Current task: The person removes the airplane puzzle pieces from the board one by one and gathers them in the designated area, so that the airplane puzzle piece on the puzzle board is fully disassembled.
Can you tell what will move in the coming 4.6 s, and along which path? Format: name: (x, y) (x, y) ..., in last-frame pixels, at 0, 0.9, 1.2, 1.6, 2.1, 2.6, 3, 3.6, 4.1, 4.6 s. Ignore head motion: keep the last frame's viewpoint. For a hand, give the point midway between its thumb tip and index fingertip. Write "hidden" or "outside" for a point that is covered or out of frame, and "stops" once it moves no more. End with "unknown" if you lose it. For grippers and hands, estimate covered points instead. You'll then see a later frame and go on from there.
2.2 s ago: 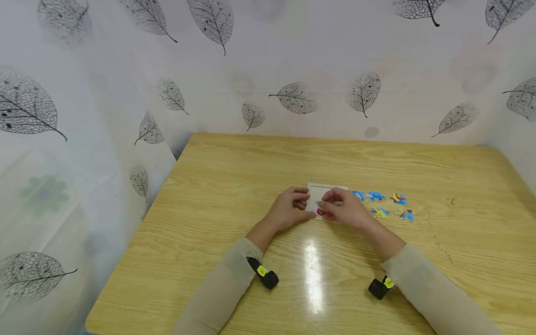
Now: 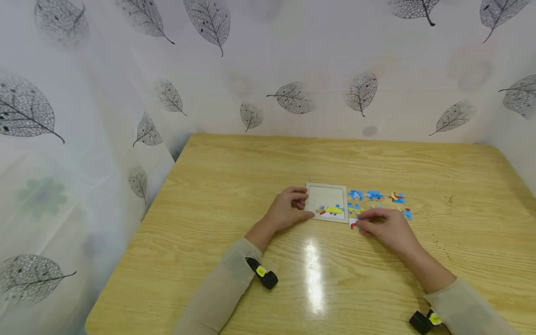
yellow, red and white puzzle piece: (324, 210) (324, 210) (324, 211) (324, 211) (326, 210) (339, 215) (359, 221) (378, 225) stops
right hand: (358, 221) (335, 206) (330, 207) (330, 209) (332, 208) (344, 212) (364, 217) (384, 221) stops

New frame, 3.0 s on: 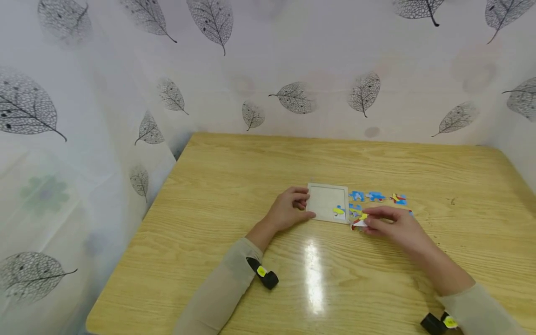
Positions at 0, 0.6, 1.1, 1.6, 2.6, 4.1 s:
yellow, red and white puzzle piece: (360, 221) (380, 226) (380, 227) (380, 227) hidden hidden
yellow, blue and white puzzle piece: (339, 211) (339, 211) (339, 211) (339, 211) (338, 211) (361, 217)
right hand: (365, 218) (385, 222) (386, 223) (386, 222) (340, 209) (365, 212)

